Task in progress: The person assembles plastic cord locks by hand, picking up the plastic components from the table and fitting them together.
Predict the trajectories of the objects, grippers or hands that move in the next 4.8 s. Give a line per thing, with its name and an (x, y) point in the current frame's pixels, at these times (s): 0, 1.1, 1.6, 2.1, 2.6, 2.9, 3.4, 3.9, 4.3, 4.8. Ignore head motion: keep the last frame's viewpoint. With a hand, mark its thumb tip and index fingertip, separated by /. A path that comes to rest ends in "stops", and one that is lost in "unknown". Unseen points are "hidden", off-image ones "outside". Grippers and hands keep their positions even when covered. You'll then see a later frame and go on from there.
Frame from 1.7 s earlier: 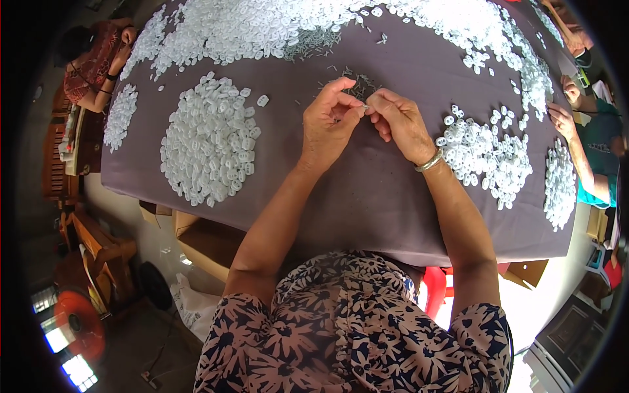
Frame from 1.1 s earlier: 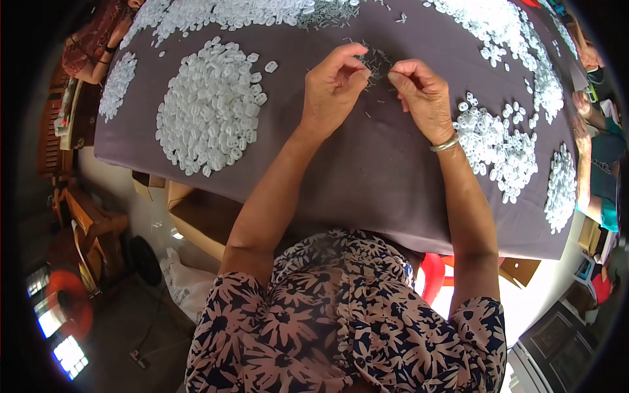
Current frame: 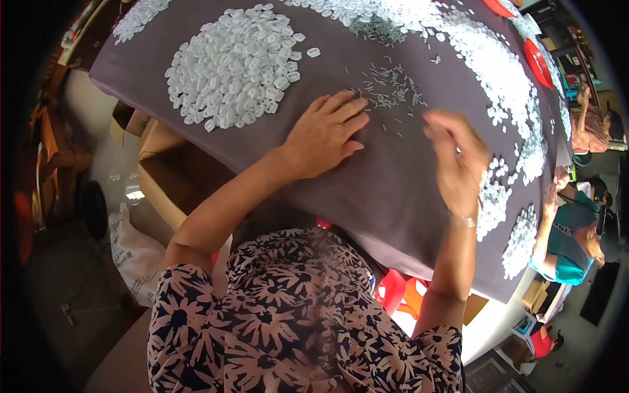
left hand: (357, 146)/(366, 118) (335, 135)/(347, 109) (336, 132)/(346, 107) (334, 132)/(345, 110) (330, 132)/(342, 111) (332, 131)/(343, 110) stops
right hand: (437, 132)/(432, 121) (402, 101)/(388, 90) (407, 119)/(393, 108) (432, 107)/(424, 97) (449, 122)/(446, 107) (436, 112)/(429, 106) (422, 89)/(416, 83) (423, 88)/(422, 80) (417, 81)/(417, 80) (430, 86)/(430, 84)

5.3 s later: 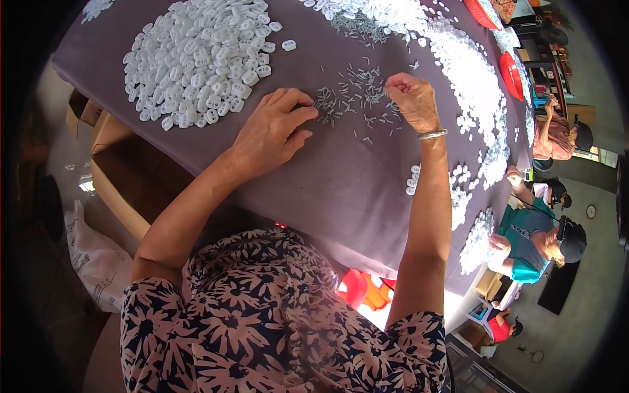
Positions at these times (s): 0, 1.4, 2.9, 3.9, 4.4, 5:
left hand: (303, 133)/(312, 115) (301, 134)/(311, 116) (306, 112)/(317, 100) (299, 113)/(314, 95) (298, 118)/(306, 99) (294, 119)/(298, 104)
right hand: (387, 89)/(387, 86) (397, 97)/(398, 94) (432, 132)/(431, 128) (364, 141)/(356, 120) (354, 128)/(343, 110) (353, 115)/(354, 108)

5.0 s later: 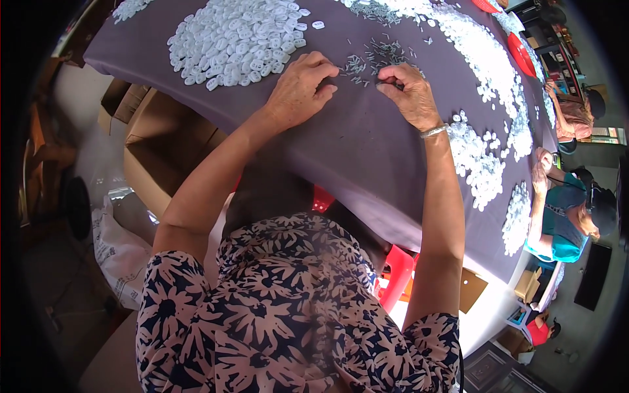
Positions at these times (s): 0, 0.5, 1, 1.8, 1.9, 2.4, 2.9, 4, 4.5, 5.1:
left hand: (331, 87)/(335, 73) (335, 81)/(343, 63) (380, 89)/(390, 63) (386, 88)/(392, 64) (387, 88)/(391, 61) (382, 84)/(388, 65) (378, 79)/(387, 69) (381, 80)/(391, 68) (383, 83)/(393, 69) (379, 80)/(384, 61)
right hand: (385, 85)/(385, 78) (386, 80)/(385, 80) (389, 85)/(385, 85) (391, 86)/(390, 92) (390, 86)/(389, 93) (390, 84)/(387, 91) (384, 85)/(381, 86) (384, 85)/(384, 85) (386, 88)/(386, 91) (387, 83)/(383, 90)

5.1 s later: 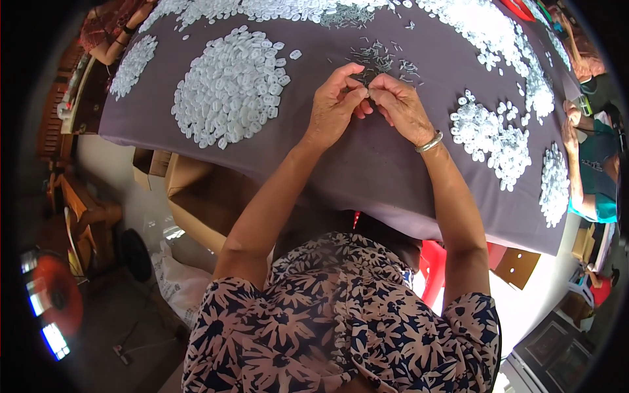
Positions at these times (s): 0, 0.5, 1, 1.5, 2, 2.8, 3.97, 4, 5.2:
small bunch of grey metal pins: (368, 90) (369, 90) (367, 91) (369, 90) (370, 100) (366, 95) (386, 89) (382, 89) hidden
left hand: (365, 91)/(364, 69) (364, 93)/(356, 69) (364, 93)/(355, 69) (364, 94)/(351, 62) (363, 106)/(354, 67) (364, 103)/(353, 69) (379, 94)/(374, 66) (375, 91)/(371, 65) (354, 221)/(358, 211)
right hand: (374, 90)/(373, 98) (375, 86)/(374, 94) (376, 84)/(378, 89) (382, 84)/(377, 89) (377, 99)/(375, 94) (374, 96)/(370, 99) (391, 85)/(390, 89) (391, 83)/(389, 88) (491, 109)/(488, 106)

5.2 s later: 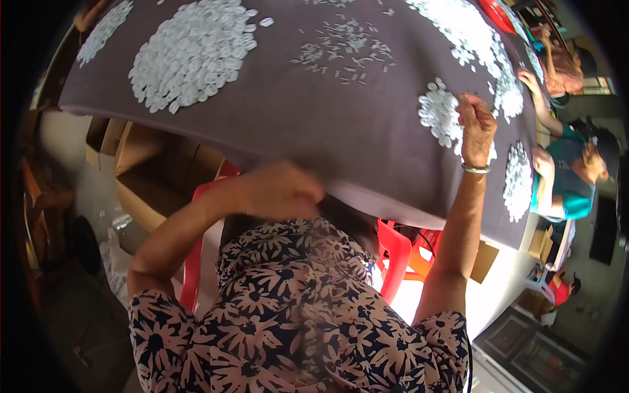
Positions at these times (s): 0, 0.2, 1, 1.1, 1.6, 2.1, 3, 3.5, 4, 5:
left hand: (310, 202)/(315, 191) (268, 183)/(271, 165) (262, 187)/(255, 153) (261, 190)/(260, 152) (307, 226)/(322, 202) (330, 202)/(343, 186) (325, 194)/(337, 181) stops
right hand: (460, 97)/(457, 95) (454, 109)/(452, 104) (448, 114)/(447, 103) (456, 114)/(456, 104) (430, 105)/(433, 95) (407, 98)/(409, 94) (464, 107)/(462, 103) (425, 93)/(424, 87) (447, 109)/(448, 106) (443, 105)/(444, 99)

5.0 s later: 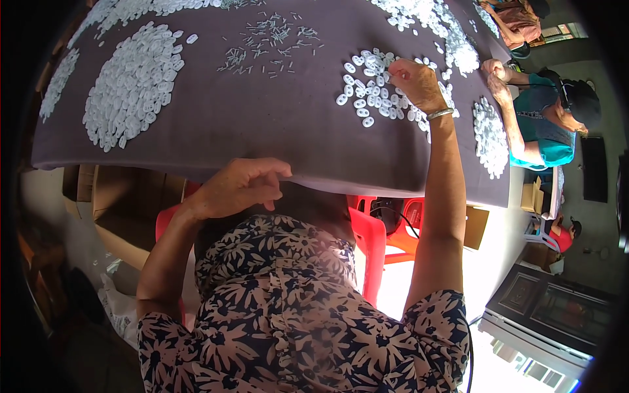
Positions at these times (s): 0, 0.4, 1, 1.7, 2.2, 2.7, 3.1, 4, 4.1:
white plastic cord lock body: hidden hidden hidden (352, 68) (295, 77) (277, 92) (273, 87) (252, 82) (241, 76)
left hand: (278, 192)/(289, 176) (278, 192)/(289, 177) (276, 192)/(287, 176) (294, 105)/(298, 95) (289, 84)/(287, 61) (265, 92)/(272, 83) (265, 90)/(268, 86) (248, 85)/(252, 77) (238, 79)/(242, 72)
right hand: (391, 77)/(392, 70) (392, 76)/(391, 68) (390, 76)/(392, 67) (358, 66)/(356, 64) (302, 75)/(295, 74) (283, 84)/(278, 80) (279, 83)/(275, 87) (289, 62)/(284, 62) (303, 45)/(301, 43)

